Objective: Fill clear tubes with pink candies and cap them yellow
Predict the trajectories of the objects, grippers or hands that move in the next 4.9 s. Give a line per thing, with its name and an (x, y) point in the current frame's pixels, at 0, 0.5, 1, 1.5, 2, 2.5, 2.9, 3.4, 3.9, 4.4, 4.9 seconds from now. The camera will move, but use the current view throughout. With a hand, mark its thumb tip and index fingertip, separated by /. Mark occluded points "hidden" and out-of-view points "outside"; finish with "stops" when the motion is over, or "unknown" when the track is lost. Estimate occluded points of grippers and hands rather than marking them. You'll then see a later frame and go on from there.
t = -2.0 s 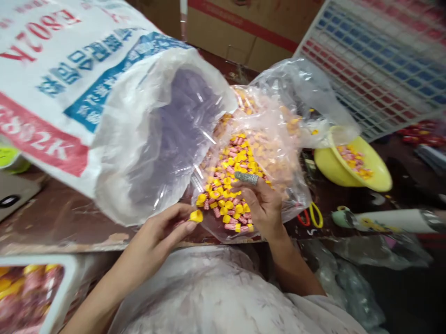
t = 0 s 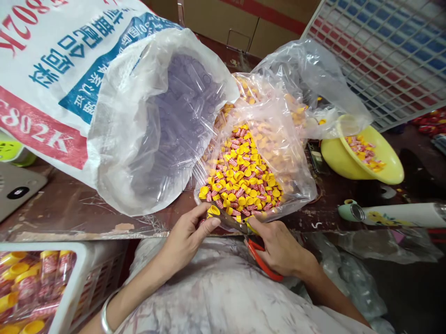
scissors with red and yellow handles: (247, 234) (253, 229) (250, 234) (250, 234) (248, 236) (255, 227) (253, 230) (252, 234) (249, 237) (266, 223) (254, 234)
clear candy tube: (204, 218) (202, 216) (206, 226) (205, 223) (204, 220) (207, 216) (209, 218) (207, 219) (205, 216) (203, 217) (212, 223)
left hand: (221, 218)/(223, 218) (222, 216)/(219, 216) (232, 232)/(228, 229) (229, 224)/(224, 229) (227, 217)/(218, 224) (221, 216)/(225, 204) (223, 219)/(223, 208) (223, 217)/(223, 217) (222, 214)/(220, 214) (220, 216)/(216, 217) (228, 224)/(226, 223)
right hand: (250, 242)/(251, 236) (256, 237)/(253, 229) (255, 243)/(250, 233) (252, 243)/(253, 239) (249, 242)/(251, 241) (258, 235)/(255, 227) (258, 240)/(253, 229) (253, 241)/(251, 237) (248, 246)/(251, 244) (255, 232)/(265, 236) (256, 241)/(253, 233)

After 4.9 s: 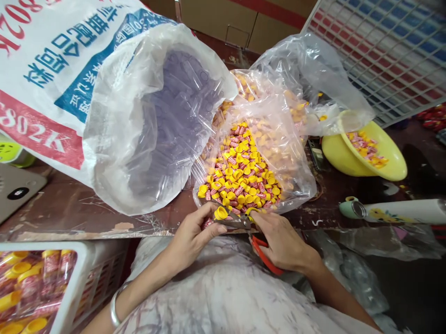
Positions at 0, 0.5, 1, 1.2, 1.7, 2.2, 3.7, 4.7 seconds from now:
scissors with red and yellow handles: (254, 232) (253, 232) (251, 230) (249, 227) (266, 222) (253, 226) (307, 212) (307, 212)
clear candy tube: (210, 222) (209, 222) (208, 219) (208, 216) (210, 207) (205, 208) (177, 215) (196, 216)
left hand: (227, 223)/(225, 222) (229, 227)/(229, 220) (227, 218)/(227, 218) (228, 214)/(225, 213) (213, 211)/(220, 199) (204, 212)/(207, 200) (185, 217)/(186, 204) (208, 220)/(211, 205)
right hand: (255, 240)/(252, 232) (256, 239)/(254, 233) (254, 235)/(254, 233) (252, 231)/(252, 232) (256, 229)/(264, 233) (257, 235)/(256, 228) (224, 196)/(223, 197) (212, 196)/(209, 186)

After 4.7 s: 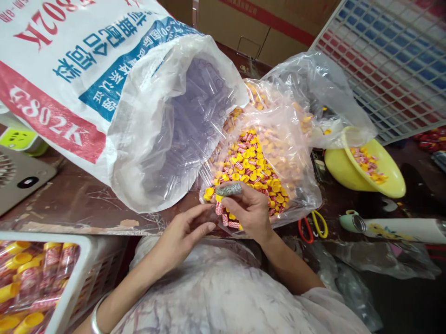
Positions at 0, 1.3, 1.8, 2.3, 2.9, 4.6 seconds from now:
clear candy tube: (205, 218) (178, 193) (172, 191) (183, 214) (177, 215) hidden
left hand: (218, 222)/(219, 208) (172, 194)/(182, 187) (175, 192)/(174, 186) (201, 211)/(200, 201) (203, 213)/(198, 200) (143, 216)/(160, 203)
right hand: (225, 199)/(222, 189) (242, 189)/(245, 192) (240, 193)/(240, 193) (220, 200)/(220, 198) (232, 189)/(233, 184) (223, 190)/(224, 193)

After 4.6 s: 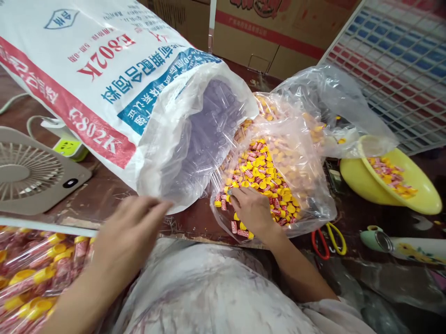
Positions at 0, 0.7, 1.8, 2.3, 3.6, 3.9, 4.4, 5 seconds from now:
clear candy tube: hidden (217, 220) (191, 215) (193, 224) (190, 218) (177, 226) hidden hidden
clear candy tube: hidden hidden (204, 201) (207, 214) (214, 220) (202, 226) hidden hidden
left hand: (159, 216)/(174, 206) (219, 226)/(228, 214) (209, 207)/(209, 196) (211, 219)/(211, 210) (221, 223)/(219, 216) (204, 231)/(204, 222) outside outside
right hand: (232, 196)/(232, 200) (225, 217)/(234, 221) (261, 187)/(259, 191) (241, 190)/(243, 193) (221, 214)/(234, 222) (225, 214)/(235, 224) unknown

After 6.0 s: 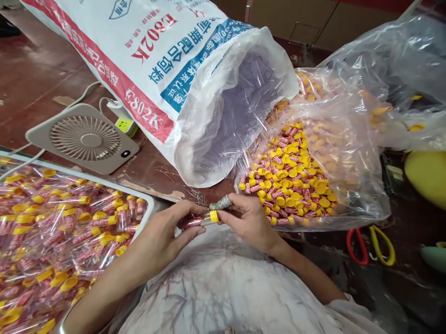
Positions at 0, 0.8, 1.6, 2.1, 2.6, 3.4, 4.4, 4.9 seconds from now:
clear candy tube: (201, 221) (220, 215) (223, 209) (239, 210) (233, 205) hidden (231, 203) (236, 202)
left hand: (204, 225)/(206, 217) (226, 219)/(230, 213) (233, 209)/(234, 207) (238, 213)/(245, 212) (235, 205)/(240, 204) (230, 206)/(238, 203) (236, 202)/(241, 201) unknown
right hand: (214, 212)/(225, 218) (237, 200)/(226, 204) (287, 193)/(293, 199) (252, 211)/(261, 207) (249, 189)/(252, 185) (317, 159)/(316, 167) (307, 160)/(306, 159) (256, 183)/(256, 187)

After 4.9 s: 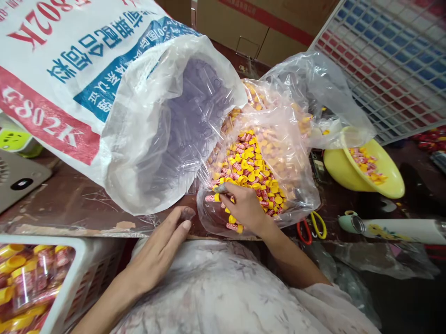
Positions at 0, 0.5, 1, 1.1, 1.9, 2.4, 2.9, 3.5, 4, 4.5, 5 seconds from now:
clear candy tube: (199, 223) (205, 221) (204, 223) (201, 221) (188, 222) (179, 222) (191, 223) (188, 218) (194, 187) (175, 195) (182, 208)
clear candy tube: hidden hidden hidden hidden hidden (190, 205) (204, 213) (204, 217) (196, 183) (187, 193) (196, 206)
clear candy tube: hidden hidden hidden hidden hidden hidden hidden hidden hidden (200, 188) (209, 206)
right hand: (220, 195)/(220, 199) (218, 213)/(220, 213) (210, 221)/(227, 222) (206, 219)/(223, 221) (230, 192)/(232, 194) (224, 202)/(227, 199) (220, 199)/(222, 193) (196, 236)/(202, 213) (232, 179)/(232, 184) (224, 205)/(227, 211) (208, 218)/(204, 194)

